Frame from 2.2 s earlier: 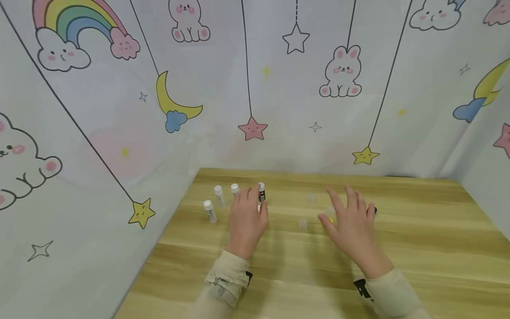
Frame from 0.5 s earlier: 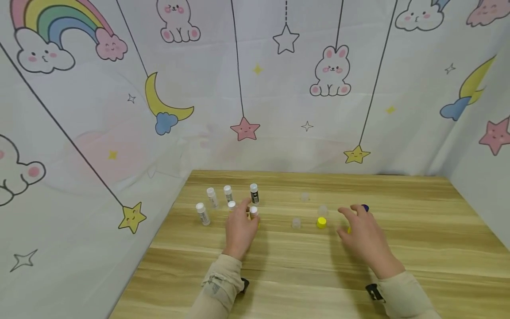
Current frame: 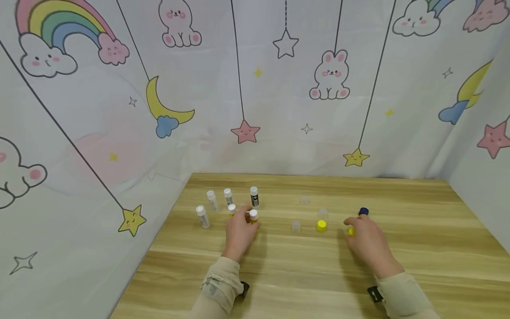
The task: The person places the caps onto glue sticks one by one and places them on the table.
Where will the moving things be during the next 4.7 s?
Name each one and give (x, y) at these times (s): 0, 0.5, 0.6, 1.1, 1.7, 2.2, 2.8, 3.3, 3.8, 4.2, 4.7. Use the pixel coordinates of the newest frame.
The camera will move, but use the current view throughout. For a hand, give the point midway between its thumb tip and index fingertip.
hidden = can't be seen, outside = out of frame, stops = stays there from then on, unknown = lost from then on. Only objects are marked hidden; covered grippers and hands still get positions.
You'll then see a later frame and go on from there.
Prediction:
yellow glue stick: (254, 218) (254, 220) (254, 220) (254, 220) (258, 216) (259, 216) (263, 217) (267, 216) (270, 217) (274, 216) (276, 217)
yellow glue stick cap: (351, 231) (352, 233) (352, 234) (352, 234) (354, 232) (355, 227) (345, 215) (341, 209) (333, 206) (328, 205) (317, 207)
left hand: (252, 213) (253, 219) (253, 220) (253, 221) (254, 217) (256, 217) (260, 217) (264, 216) (267, 217) (270, 217) (273, 217)
right hand: (340, 229) (344, 233) (345, 233) (345, 233) (345, 230) (347, 225) (338, 214) (334, 208) (327, 205) (321, 205) (311, 206)

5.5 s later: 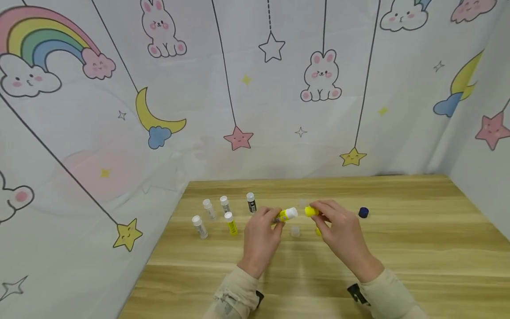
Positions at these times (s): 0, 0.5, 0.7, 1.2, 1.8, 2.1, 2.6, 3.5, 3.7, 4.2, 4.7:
yellow glue stick: (284, 215) (286, 217) (285, 217) (286, 218) (285, 219) (286, 220) (286, 220) (287, 222) (287, 222) (289, 224) (288, 227)
yellow glue stick cap: (311, 212) (306, 213) (305, 213) (303, 214) (301, 216) (301, 216) (299, 219) (297, 221) stops
left hand: (278, 216) (278, 217) (278, 217) (279, 219) (279, 220) (279, 221) (279, 221) (280, 222) (281, 222) (282, 226) (282, 228)
right hand: (306, 211) (302, 212) (301, 212) (298, 213) (297, 215) (297, 216) (295, 219) (293, 221) stops

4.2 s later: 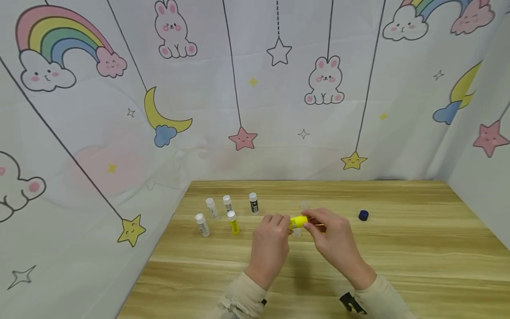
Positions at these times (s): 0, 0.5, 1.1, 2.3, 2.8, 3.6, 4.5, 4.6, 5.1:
yellow glue stick: (292, 222) (292, 226) (292, 233) (312, 245) (328, 249) (368, 255) (426, 259) (430, 258) (449, 251)
yellow glue stick cap: (302, 221) (299, 222) (304, 228) (323, 236) (338, 240) (377, 245) (434, 247) (439, 246) (459, 239)
left hand: (285, 224) (285, 227) (290, 231) (263, 215) (250, 208) (236, 205) (233, 209) (232, 209) (233, 218)
right hand: (297, 220) (294, 220) (297, 225) (312, 235) (327, 240) (363, 246) (417, 247) (421, 246) (442, 237)

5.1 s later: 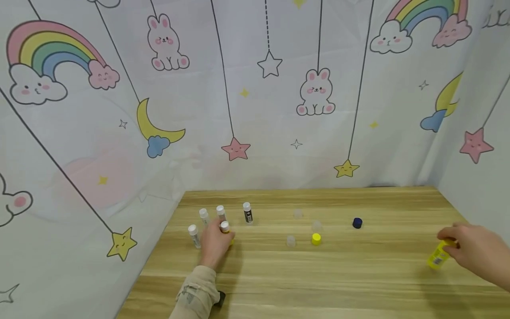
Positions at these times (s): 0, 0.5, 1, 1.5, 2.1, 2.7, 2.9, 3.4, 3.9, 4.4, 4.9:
yellow glue stick: (439, 257) (446, 264) stops
yellow glue stick cap: (449, 245) (456, 251) (457, 254) stops
yellow glue stick: (226, 231) (227, 232) (229, 231) (229, 230) (229, 228) (236, 227) (238, 227) (244, 225) (247, 226) stops
left hand: (226, 228) (225, 232) (227, 231) (228, 230) (227, 228) (233, 228) (235, 227) (240, 227) (243, 226) stops
right hand: (433, 243) (440, 248) (440, 249) (436, 237) (413, 232) (380, 226) (369, 225) (344, 222) (324, 224) (311, 229) (306, 235)

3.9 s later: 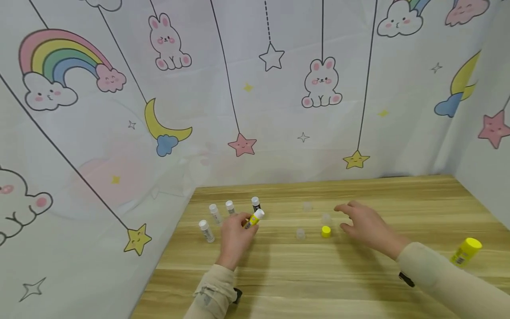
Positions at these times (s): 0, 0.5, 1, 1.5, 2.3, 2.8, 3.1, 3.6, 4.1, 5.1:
yellow glue stick: (254, 220) (256, 221) (257, 222) (255, 222) (256, 221) (258, 221) (259, 221) (261, 221) (264, 221) (269, 223)
yellow glue stick cap: (326, 231) (326, 231) (326, 231) (324, 232) (324, 227) (321, 223) (318, 220) (316, 218) (310, 216) (303, 215)
left hand: (252, 221) (253, 222) (255, 221) (253, 220) (255, 220) (257, 221) (257, 221) (259, 221) (261, 221) (266, 223)
right hand: (333, 217) (319, 222) (314, 228) (314, 232) (315, 227) (311, 223) (309, 221) (306, 219) (301, 217) (294, 215)

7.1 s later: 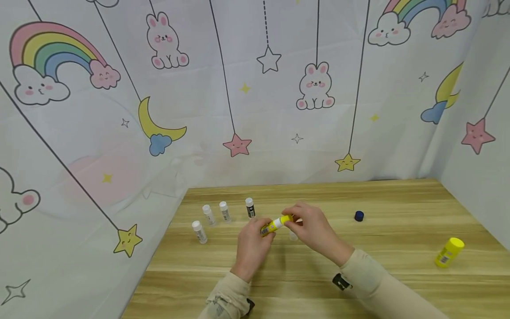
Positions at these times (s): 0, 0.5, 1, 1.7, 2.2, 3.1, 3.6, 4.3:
yellow glue stick: (271, 228) (273, 228) (274, 227) (276, 228) (278, 227) (279, 222) (277, 224) (284, 228)

